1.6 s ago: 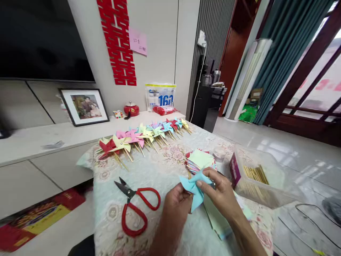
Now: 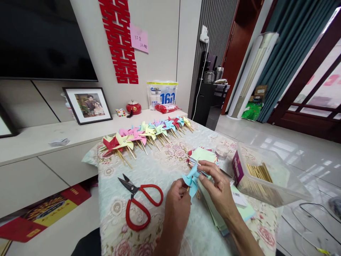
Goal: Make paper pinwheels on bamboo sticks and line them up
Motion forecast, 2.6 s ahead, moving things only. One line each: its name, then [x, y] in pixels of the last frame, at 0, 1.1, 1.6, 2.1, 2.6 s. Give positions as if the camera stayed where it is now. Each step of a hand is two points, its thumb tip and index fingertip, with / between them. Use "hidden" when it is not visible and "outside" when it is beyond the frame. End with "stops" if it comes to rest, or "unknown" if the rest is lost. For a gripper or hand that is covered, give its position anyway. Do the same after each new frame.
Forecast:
light blue paper pinwheel on a bamboo stick: [192, 178] [190, 176] [180, 171] [172, 167] [158, 164]
left hand: [194, 192]/[193, 182] [198, 192]/[195, 181] [190, 185]/[184, 179] [183, 181]/[179, 177] [168, 175]/[162, 172]
right hand: [201, 175]/[196, 170] [191, 181]/[196, 158] [199, 175]/[195, 172] [191, 182]/[187, 183] [177, 198]/[178, 202]

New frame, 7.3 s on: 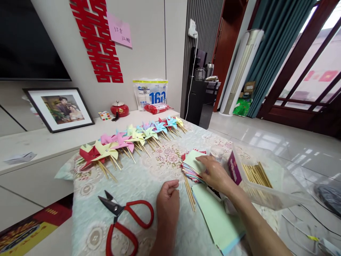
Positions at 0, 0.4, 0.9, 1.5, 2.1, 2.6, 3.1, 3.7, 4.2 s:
light green paper square: [194, 160] [194, 159] [193, 160] [198, 154] [200, 151] [190, 158] [182, 168] [177, 174] [179, 176]
left hand: [177, 190]/[177, 183] [177, 191]/[178, 183] [177, 191]/[178, 183] [178, 192]/[179, 184] [181, 192]/[181, 186] [182, 188]/[182, 182] [175, 180]/[179, 171] [190, 187]/[188, 177] [185, 183]/[182, 172]
right hand: [204, 173]/[195, 159] [202, 173]/[196, 163] [206, 168]/[196, 165] [213, 161]/[203, 151] [214, 156]/[207, 148] [201, 159]/[198, 155] [192, 169]/[185, 160] [185, 176]/[179, 165] [184, 178]/[178, 169]

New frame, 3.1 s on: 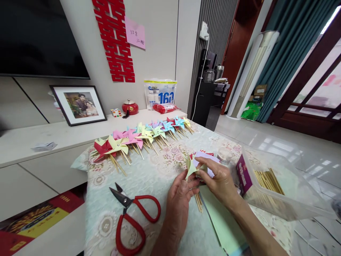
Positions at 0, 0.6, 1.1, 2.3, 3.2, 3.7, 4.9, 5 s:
light green paper square: [192, 167] [186, 172] [188, 174] [192, 171] [193, 167] [182, 179] [188, 188] [188, 188]
pale yellow paper square: hidden hidden hidden [178, 176] [170, 164] [158, 162] [204, 161] [205, 161]
left hand: [185, 178]/[187, 170] [199, 186]/[196, 177] [193, 182]/[190, 172] [183, 181]/[182, 180] [168, 179]/[166, 170] [162, 176]/[161, 171] [171, 176]/[177, 177] [171, 175]/[176, 177]
right hand: [201, 168]/[195, 159] [193, 175]/[188, 164] [193, 177]/[186, 168] [199, 171]/[194, 165] [206, 166]/[198, 164] [188, 184]/[184, 191] [216, 166]/[214, 171] [217, 167]/[215, 172]

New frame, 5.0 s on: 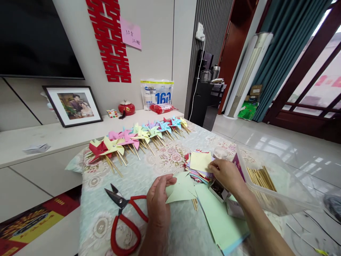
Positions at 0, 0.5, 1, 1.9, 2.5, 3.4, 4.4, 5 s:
light green paper square: [182, 187] [186, 189] [186, 182] [183, 185] [159, 203] [161, 223] stops
left hand: [166, 175]/[171, 177] [169, 179]/[176, 182] [166, 175]/[168, 170] [143, 217]/[156, 201] [159, 212]/[157, 197] [151, 244]/[154, 246] [162, 247]/[164, 232] [163, 248]/[166, 233]
right hand: [212, 166]/[210, 171] [190, 171]/[187, 168] [189, 174]/[188, 159] [190, 178]/[185, 159] [178, 201]/[161, 188] [176, 222]/[163, 205] [172, 215]/[164, 199] [173, 217]/[166, 210]

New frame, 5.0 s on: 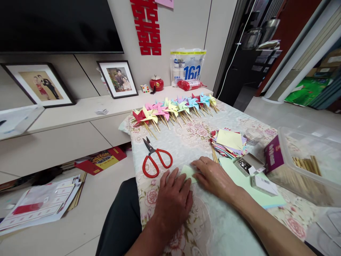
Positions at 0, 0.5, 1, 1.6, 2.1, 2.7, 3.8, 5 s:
light green paper square: [188, 174] [186, 174] [186, 175] [190, 178] [202, 148] [199, 148] [203, 154] [204, 152]
left hand: [190, 189]/[192, 181] [190, 190]/[191, 183] [189, 202]/[190, 185] [186, 200]/[191, 187] [194, 159]/[189, 156] [199, 150]/[196, 160] [205, 157]/[203, 161] [207, 159]/[207, 162]
right hand: [198, 174]/[192, 168] [196, 177]/[195, 179] [196, 179]/[194, 177] [198, 182]/[195, 174] [207, 153]/[214, 155] [200, 158]/[204, 162] [211, 157]/[207, 158] [209, 153]/[212, 157]

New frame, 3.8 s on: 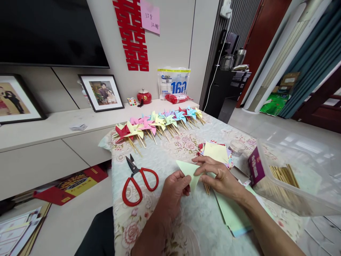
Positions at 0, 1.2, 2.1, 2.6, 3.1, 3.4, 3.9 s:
light green paper square: [190, 173] [191, 170] [191, 174] [193, 186] [192, 186] [190, 184] [194, 185]
right hand: [198, 176]/[195, 177] [196, 171]/[200, 176] [188, 179]/[197, 179] [192, 177]/[194, 180] stops

